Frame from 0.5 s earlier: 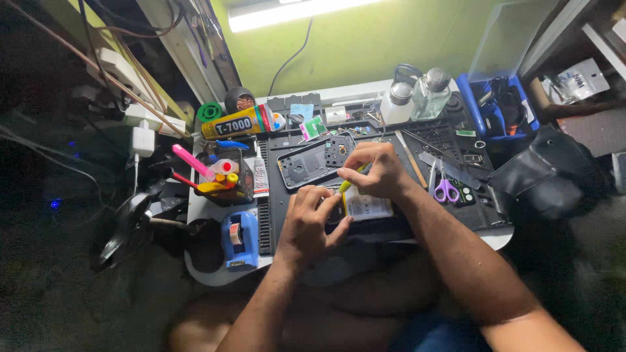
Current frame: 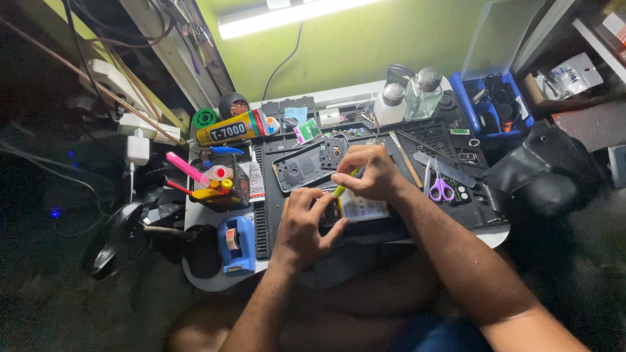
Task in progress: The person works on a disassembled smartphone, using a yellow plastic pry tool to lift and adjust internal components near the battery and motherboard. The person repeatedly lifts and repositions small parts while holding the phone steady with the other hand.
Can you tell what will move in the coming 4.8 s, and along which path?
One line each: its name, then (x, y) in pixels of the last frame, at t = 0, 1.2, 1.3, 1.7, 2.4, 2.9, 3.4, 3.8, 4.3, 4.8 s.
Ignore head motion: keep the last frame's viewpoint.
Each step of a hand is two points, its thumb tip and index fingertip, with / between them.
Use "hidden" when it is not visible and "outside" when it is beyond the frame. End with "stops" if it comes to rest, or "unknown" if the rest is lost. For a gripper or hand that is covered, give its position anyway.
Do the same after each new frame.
yellow plastic pry tool: (345, 184) (330, 197) (340, 186) (346, 191) (342, 198) (344, 199) (341, 201) stops
left hand: (346, 221)/(334, 197) (337, 206)/(329, 202) (338, 211)/(325, 198) (332, 215)/(324, 206) (332, 216)/(325, 207) (332, 215)/(326, 206) (332, 215)/(326, 206) (332, 214)/(326, 206) (332, 216)/(326, 205) (330, 214)/(326, 200)
right hand: (333, 176)/(339, 176) (337, 203)/(322, 193) (331, 186)/(329, 181) (332, 196)/(335, 192) (330, 202)/(335, 200) (331, 203)/(338, 202) (334, 202)/(338, 200) (334, 206)/(339, 205) stops

